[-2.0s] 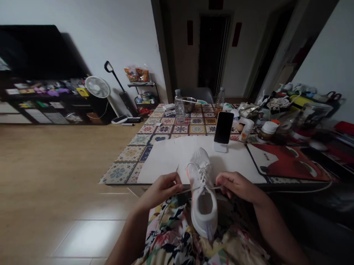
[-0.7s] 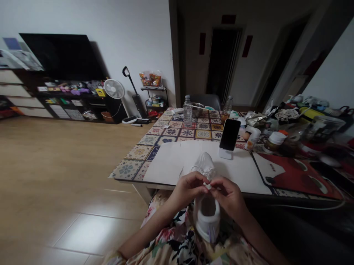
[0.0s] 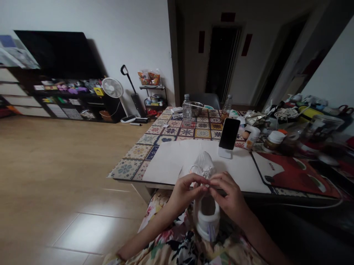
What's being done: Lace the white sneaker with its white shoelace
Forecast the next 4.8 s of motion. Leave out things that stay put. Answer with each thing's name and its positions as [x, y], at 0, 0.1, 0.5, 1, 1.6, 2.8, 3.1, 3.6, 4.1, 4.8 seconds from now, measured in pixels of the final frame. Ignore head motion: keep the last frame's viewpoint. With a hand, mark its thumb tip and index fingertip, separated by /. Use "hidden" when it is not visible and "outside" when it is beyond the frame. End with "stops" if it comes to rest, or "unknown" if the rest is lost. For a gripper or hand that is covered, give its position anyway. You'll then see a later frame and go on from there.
white shoelace: [207, 183] [207, 181] [206, 183] [204, 184] [205, 186] [207, 192] [207, 185] [207, 192] stops
left hand: [208, 187]/[207, 185] [208, 188]/[207, 187] [208, 187]/[203, 187] [203, 185]/[196, 185] [201, 191]/[197, 185] [203, 202]/[201, 205] [163, 195]/[168, 199] [211, 208]/[212, 201] [213, 210]/[212, 211] [210, 199]/[207, 202]
right hand: [210, 188]/[207, 187] [210, 187]/[208, 188] [206, 192]/[205, 192] [208, 198]/[206, 203] [207, 194]/[208, 194] [212, 203]/[211, 207] [271, 213]/[261, 221] [209, 201]/[208, 205] [221, 192]/[222, 197] [213, 203]/[205, 202]

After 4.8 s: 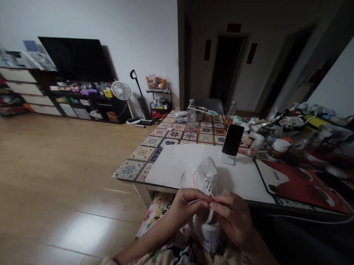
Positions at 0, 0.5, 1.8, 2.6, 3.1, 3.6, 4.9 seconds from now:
white shoelace: [211, 197] [210, 192] [210, 190] [209, 187] [210, 190] [208, 187] [209, 198]
left hand: [213, 205]/[209, 209] [179, 173]/[177, 176] [212, 201]/[210, 198] [211, 195]/[206, 194] [211, 193]/[206, 195] [207, 183]/[198, 188] [203, 208]/[206, 206]
right hand: [215, 210]/[207, 208] [247, 182]/[245, 192] [212, 193]/[210, 194] [212, 194]/[208, 191] [210, 195]/[210, 194] [210, 217]/[211, 218] [215, 203]/[210, 205]

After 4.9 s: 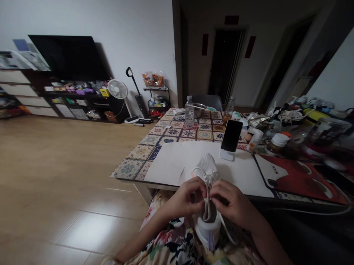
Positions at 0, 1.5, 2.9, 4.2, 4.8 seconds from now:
white shoelace: [208, 195] [209, 200] [208, 191] stops
left hand: [202, 205]/[205, 203] [210, 208]/[209, 211] [175, 164]/[173, 167] [206, 196]/[206, 199] [210, 195]/[206, 194]
right hand: [214, 200]/[209, 202] [208, 211]/[209, 212] [248, 173]/[245, 184] [214, 192]/[213, 196] [209, 195]/[209, 196]

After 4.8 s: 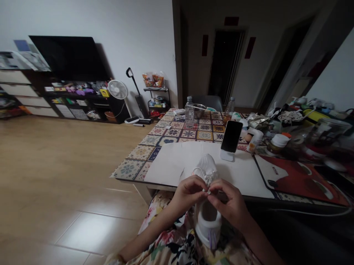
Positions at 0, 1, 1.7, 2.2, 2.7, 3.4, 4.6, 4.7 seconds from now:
white shoelace: [209, 188] [208, 189] [208, 185] [209, 191] [209, 195] [207, 194] [209, 200] [209, 200]
left hand: [210, 195]/[205, 194] [209, 191]/[208, 192] [207, 181]/[202, 186] [208, 201]/[204, 194] [208, 201]/[207, 200] [204, 201]/[205, 207] [213, 212]/[212, 210] [213, 212]/[211, 212]
right hand: [209, 195]/[209, 196] [208, 194]/[209, 194] [205, 208]/[209, 213] [211, 194]/[212, 199] [218, 204]/[218, 211] [218, 202]/[218, 206] [215, 208]/[208, 211] [216, 208]/[210, 215]

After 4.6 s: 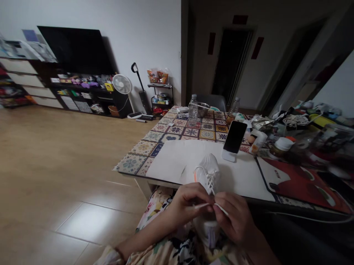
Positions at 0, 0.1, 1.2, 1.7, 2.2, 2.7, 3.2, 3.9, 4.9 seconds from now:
white shoelace: [212, 199] [212, 199] [212, 195] [211, 189] [211, 189] [212, 189] [210, 188] [211, 185] [211, 189]
left hand: [215, 211]/[214, 208] [215, 211]/[213, 211] [208, 189]/[206, 196] [183, 168]/[182, 174] [196, 192]/[192, 195] [199, 192]/[198, 196] [211, 198]/[209, 198] [212, 195]/[208, 194] [211, 192]/[208, 193]
right hand: [217, 207]/[210, 210] [218, 207]/[212, 213] [224, 208]/[220, 209] [244, 189]/[243, 197] [222, 197]/[223, 201] [232, 197]/[227, 202] [212, 191]/[207, 190] [214, 190]/[213, 194] [208, 194]/[212, 196]

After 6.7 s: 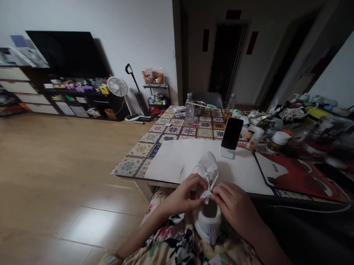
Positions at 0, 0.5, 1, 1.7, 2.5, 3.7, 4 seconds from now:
white shoelace: [209, 191] [211, 197] [211, 201] [211, 189] [211, 188] [210, 189] [210, 192]
left hand: [204, 202]/[206, 193] [208, 203]/[208, 202] [210, 206]/[203, 206] [145, 229]/[154, 226] [164, 220]/[163, 224] [209, 207]/[211, 209] [210, 204]/[209, 203]
right hand: [214, 194]/[214, 202] [216, 194]/[213, 197] [213, 202]/[212, 206] unknown

